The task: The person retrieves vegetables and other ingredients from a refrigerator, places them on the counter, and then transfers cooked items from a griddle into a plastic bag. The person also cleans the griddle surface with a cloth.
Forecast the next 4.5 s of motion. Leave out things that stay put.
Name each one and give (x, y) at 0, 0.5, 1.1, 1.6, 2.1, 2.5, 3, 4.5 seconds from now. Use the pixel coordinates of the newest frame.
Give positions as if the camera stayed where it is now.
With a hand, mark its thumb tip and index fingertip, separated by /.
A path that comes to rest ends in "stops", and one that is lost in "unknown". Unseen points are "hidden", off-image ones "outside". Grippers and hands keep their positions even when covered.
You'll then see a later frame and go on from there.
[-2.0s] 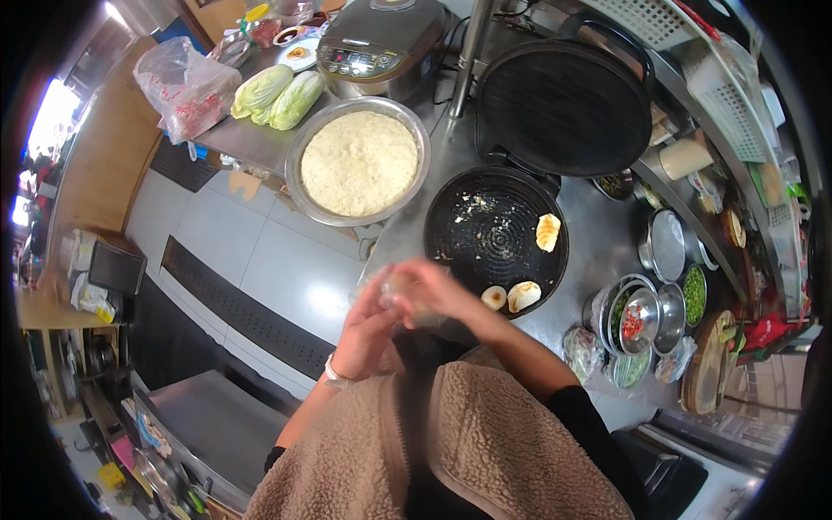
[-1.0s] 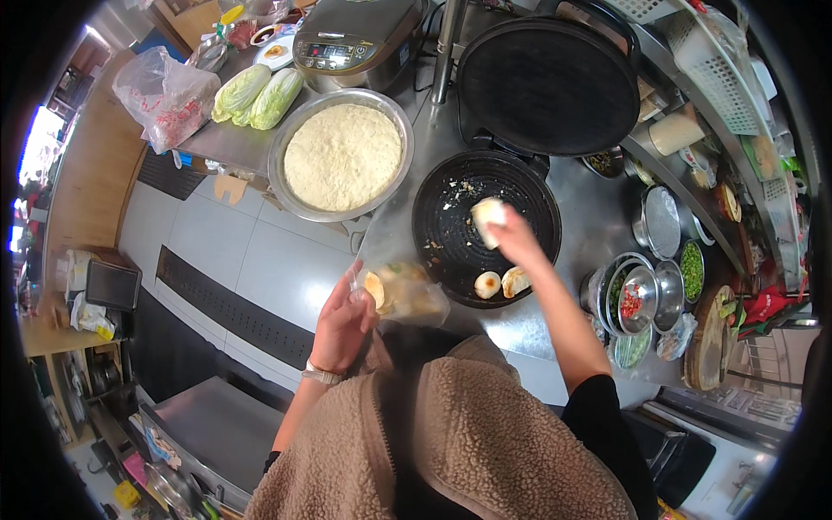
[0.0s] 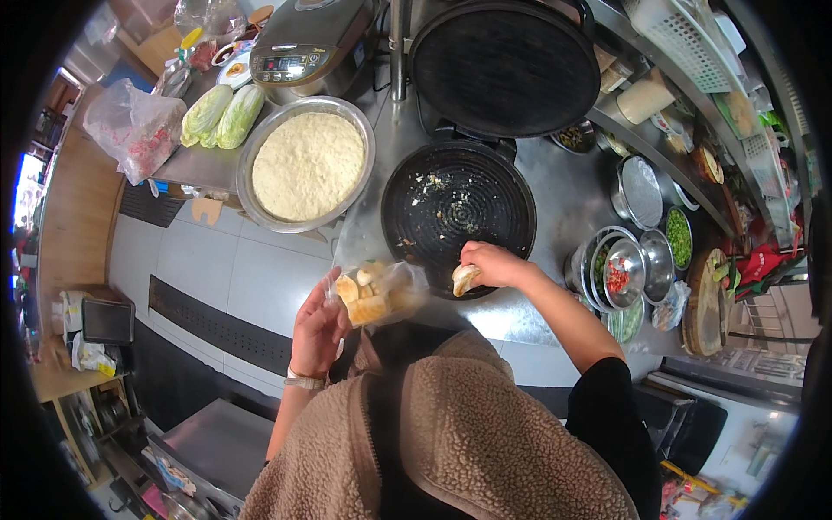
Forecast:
clear plastic bag of buns: (378, 292) (375, 296) (366, 291) (394, 324) (402, 305) (382, 300) (378, 301) (373, 283)
oval pan-fried bun: (465, 277) (453, 253) hidden hidden hidden hidden hidden hidden
small round pan-fried bun: (462, 283) (466, 263) hidden hidden hidden hidden hidden hidden
left hand: (334, 305)/(340, 272) (332, 311)/(336, 278) (319, 304)/(323, 309) (391, 295)/(393, 274) (381, 299)/(385, 263) (368, 299)/(361, 252) (390, 272)/(397, 293) (348, 279)/(349, 286)
right hand: (474, 283)/(468, 268) (457, 267)/(453, 245) (424, 300)/(440, 293) (354, 302)/(347, 283) (434, 320)/(442, 300) (408, 322)/(415, 300) (402, 273)/(399, 264) (394, 270)/(401, 271)

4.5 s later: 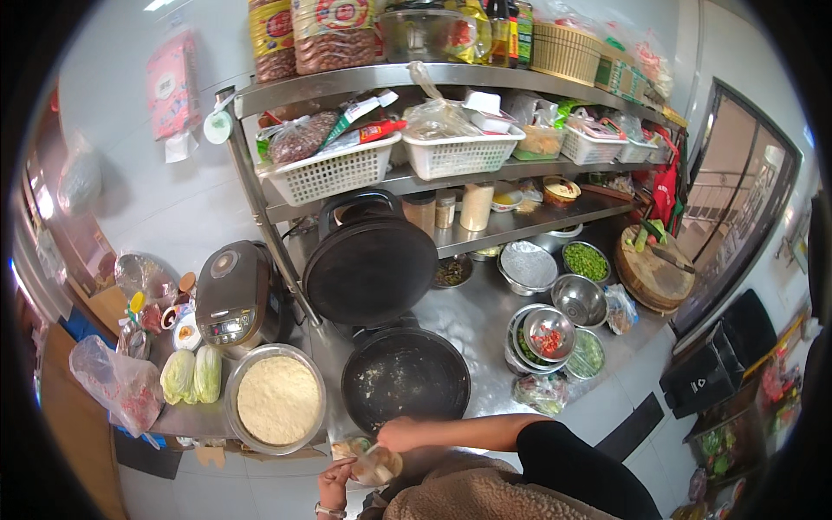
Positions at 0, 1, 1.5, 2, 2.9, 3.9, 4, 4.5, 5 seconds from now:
clear plastic bag of buns: (372, 463) (365, 463) (375, 468) (373, 457) (374, 458) (596, 195) (581, 182) (520, 118) (565, 221)
left hand: (351, 468)/(356, 473) (360, 465)/(360, 467) (373, 465)/(372, 463) (372, 466)/(367, 454) (361, 470)/(363, 470) (537, 391)/(522, 376) (539, 388)/(524, 374) (527, 395)/(512, 384) (528, 398)/(515, 387)
right hand: (382, 446)/(389, 445) (389, 466)/(388, 466) (375, 457)/(363, 457) (375, 460)/(376, 460) (379, 473)/(377, 471) (626, 189)/(623, 197) (612, 168)/(613, 177) (548, 90)/(547, 92) (588, 195)/(595, 201)

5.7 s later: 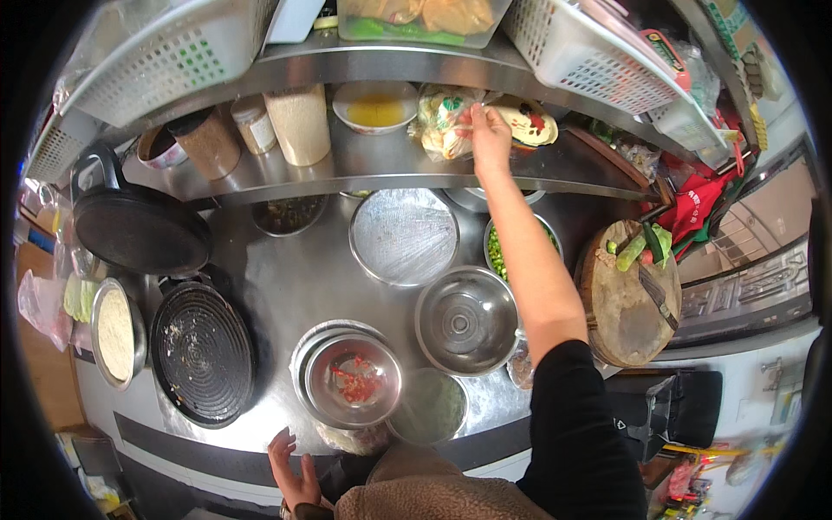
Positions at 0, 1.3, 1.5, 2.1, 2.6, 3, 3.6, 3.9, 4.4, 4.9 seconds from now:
steel bowl covered with cling film: (404, 237) (393, 237) (381, 245) (469, 311) (484, 495) (484, 516) (444, 489) (370, 453) (337, 426) (328, 417)
stainless steel refrigerator door: hidden hidden hidden hidden hidden hidden (291, 478) (248, 488) (235, 487) (234, 491)
left hand: (308, 456)/(288, 436) (320, 455)/(301, 431) (318, 463)/(299, 441) (308, 475)/(306, 467) (368, 471)/(363, 456) (398, 427)/(392, 410) outside outside outside outside
right hand: (475, 109)/(468, 119) (436, 251)/(435, 256) (426, 259)/(424, 262) (516, 360)/(506, 352) outside/(500, 517) outside (475, 507)/(470, 496) (402, 469)/(398, 459) (364, 436)/(363, 433) (354, 424)/(352, 421)

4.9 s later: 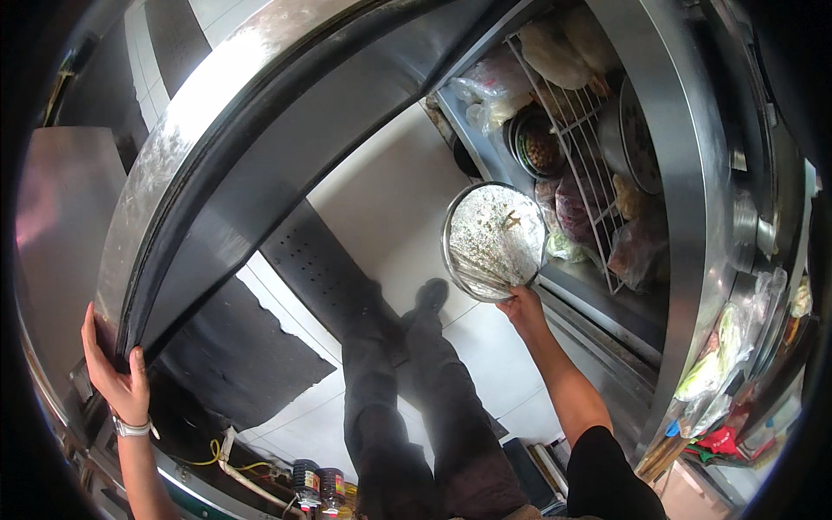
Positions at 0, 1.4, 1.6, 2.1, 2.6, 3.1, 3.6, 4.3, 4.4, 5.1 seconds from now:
steel bowl covered with cling film: (494, 242) (484, 375) (498, 425) (486, 431) hidden hidden hidden hidden hidden hidden
stainless steel refrigerator door: (254, 149) (318, 171) (425, 184) (632, 253) hidden hidden hidden hidden hidden hidden
left hand: (128, 345)/(86, 311) (226, 389)/(194, 380) (367, 445)/(332, 420) (334, 447)/(384, 408) unknown
right hand: (512, 287)/(505, 278) (526, 429)/(514, 397) (532, 458)/(520, 431) (533, 413)/(521, 386) unknown

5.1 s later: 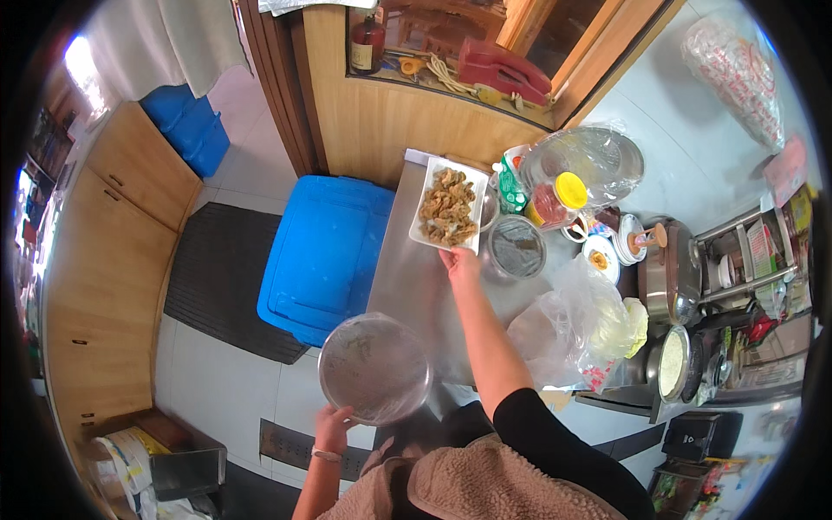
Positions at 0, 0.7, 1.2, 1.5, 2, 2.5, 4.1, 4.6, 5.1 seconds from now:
steel bowl covered with cling film: (376, 369) (392, 349) (424, 297) (411, 265) hidden hidden hidden hidden hidden
white rectangular plate of fried food: (449, 205) (468, 194) (474, 194) (474, 194) hidden hidden hidden hidden hidden
left hand: (349, 409)/(350, 401) (366, 392)/(368, 384) (402, 349)/(402, 337) (441, 365)/(437, 346) (567, 436)/(564, 439) (626, 449)/(624, 450) outside outside outside
right hand: (452, 249)/(453, 241) (471, 233)/(470, 238) (435, 411)/(435, 405) (513, 437)/(509, 431) (584, 478)/(581, 477) (625, 477)/(622, 475) outside outside outside

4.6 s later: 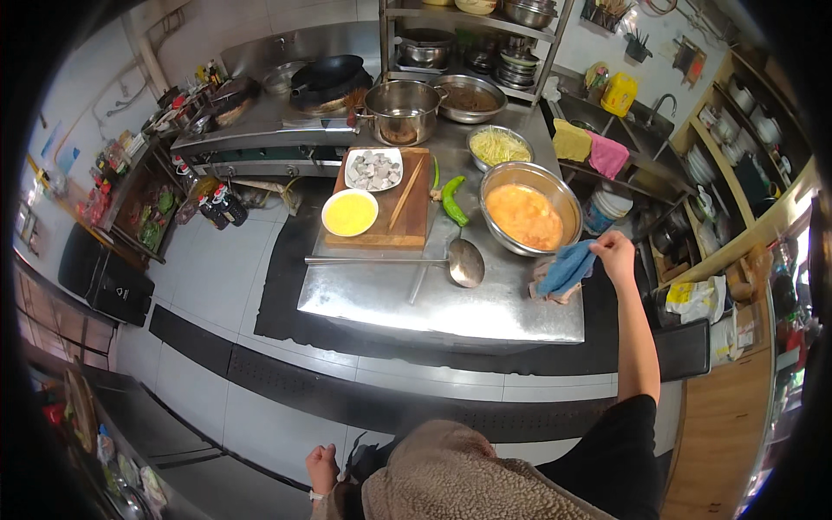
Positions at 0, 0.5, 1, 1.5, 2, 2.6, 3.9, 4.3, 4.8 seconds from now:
blue cloth: (567, 268) (571, 287) (413, 382) (402, 369) (427, 366) (436, 381) (332, 446) outside outside
left hand: (330, 444)/(328, 459) (343, 425)/(340, 440) (391, 367)/(410, 363) (391, 363)/(396, 361) (416, 357)/(422, 361) (420, 373)/(420, 375) (310, 459)/(303, 460) outside outside
right hand: (595, 248)/(603, 247) (581, 251)/(588, 255) (421, 356)/(420, 350) (536, 235)/(529, 232) (539, 159)/(536, 157) (506, 159)/(506, 154) (310, 412)/(324, 439) outside outside

